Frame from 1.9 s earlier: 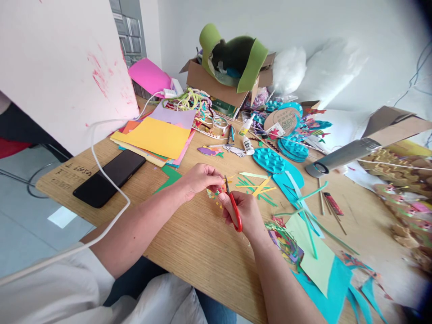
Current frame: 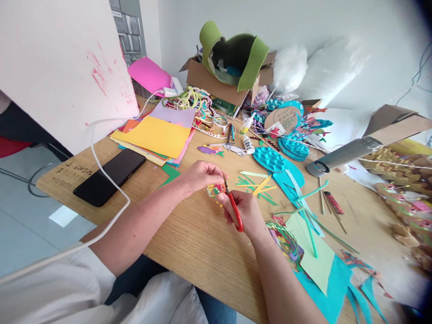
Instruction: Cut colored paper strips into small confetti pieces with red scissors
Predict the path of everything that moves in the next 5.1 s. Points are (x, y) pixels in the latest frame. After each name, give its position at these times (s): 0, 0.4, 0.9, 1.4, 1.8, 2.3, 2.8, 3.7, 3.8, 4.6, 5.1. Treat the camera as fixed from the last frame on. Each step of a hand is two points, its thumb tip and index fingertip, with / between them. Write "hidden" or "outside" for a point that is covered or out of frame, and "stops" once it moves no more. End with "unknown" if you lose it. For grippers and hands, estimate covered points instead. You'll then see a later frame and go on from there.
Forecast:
red-handled scissors: (234, 207) (234, 206) (246, 195) (253, 194) (260, 195) (254, 193) (250, 194) (253, 195) (256, 194) (232, 206) (233, 204)
small yellow paper strip: (223, 180) (223, 180) (227, 184) (231, 179) (238, 177) (231, 178) (223, 180) (229, 182) (231, 181) (226, 172) (225, 176)
left hand: (225, 182)/(223, 182) (225, 182)/(223, 182) (227, 184)/(225, 184) (228, 185)/(226, 185) (209, 186)/(214, 191) (221, 171)/(221, 170) (228, 185)/(228, 177) (225, 181)/(230, 179) (224, 177)/(229, 176) (225, 174)/(222, 167) (227, 179)/(225, 172)
right hand: (214, 195)/(226, 211) (214, 196)/(227, 211) (228, 187)/(234, 190) (239, 185)/(242, 186) (248, 184)/(251, 186) (240, 185)/(243, 187) (237, 184)/(238, 187) (241, 182)/(240, 187) (246, 181)/(243, 186) (216, 192)/(224, 206) (216, 192)/(226, 207)

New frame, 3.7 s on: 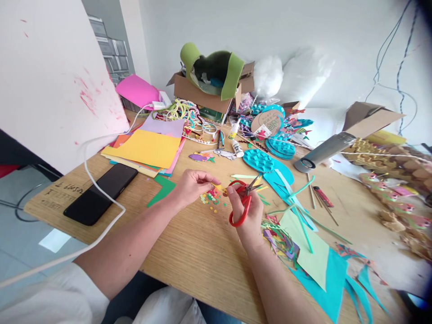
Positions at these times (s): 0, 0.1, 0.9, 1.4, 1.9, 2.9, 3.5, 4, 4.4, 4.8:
red-handled scissors: (242, 198) (245, 197) (224, 211) stops
small yellow paper strip: (219, 187) (221, 186) (215, 178) (215, 182) (214, 183) stops
left hand: (215, 186)/(220, 184) (213, 183)/(219, 181) (214, 180)/(211, 173) (216, 184)/(214, 178) stops
right hand: (230, 186)/(230, 191) (233, 185)/(233, 190) (207, 198)/(217, 212) stops

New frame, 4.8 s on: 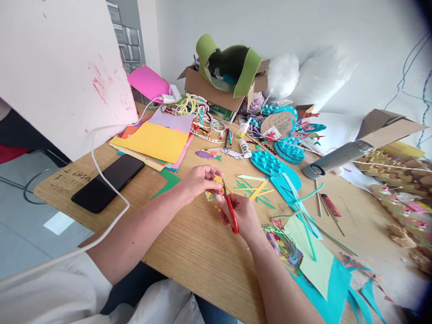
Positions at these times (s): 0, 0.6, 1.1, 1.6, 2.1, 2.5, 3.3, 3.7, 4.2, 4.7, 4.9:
small yellow paper strip: (219, 180) (219, 179) (219, 179) (221, 180) (221, 180) (222, 180) (224, 181) (225, 181) (226, 183) stops

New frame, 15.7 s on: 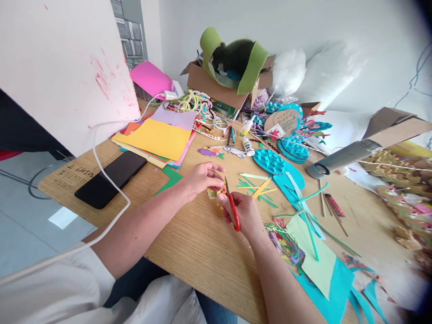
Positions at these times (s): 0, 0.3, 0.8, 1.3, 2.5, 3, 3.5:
red-handled scissors: (234, 207) (234, 207) (233, 207) (237, 204) (260, 196) (259, 202) (285, 202)
small yellow paper strip: (225, 182) (225, 182) (224, 182) (222, 185) (234, 178) (244, 190) (253, 181)
left hand: (225, 184)/(225, 173) (226, 182)/(225, 172) (225, 185)/(225, 173) (224, 184)/(223, 172) (236, 182)/(228, 183) (245, 194)/(238, 192) (251, 184)/(247, 175)
right hand: (215, 195)/(227, 211) (215, 195)/(228, 211) (215, 195)/(228, 211) (221, 191)/(231, 207) (246, 178)/(242, 190) (244, 193)/(249, 191) (268, 190)/(265, 198)

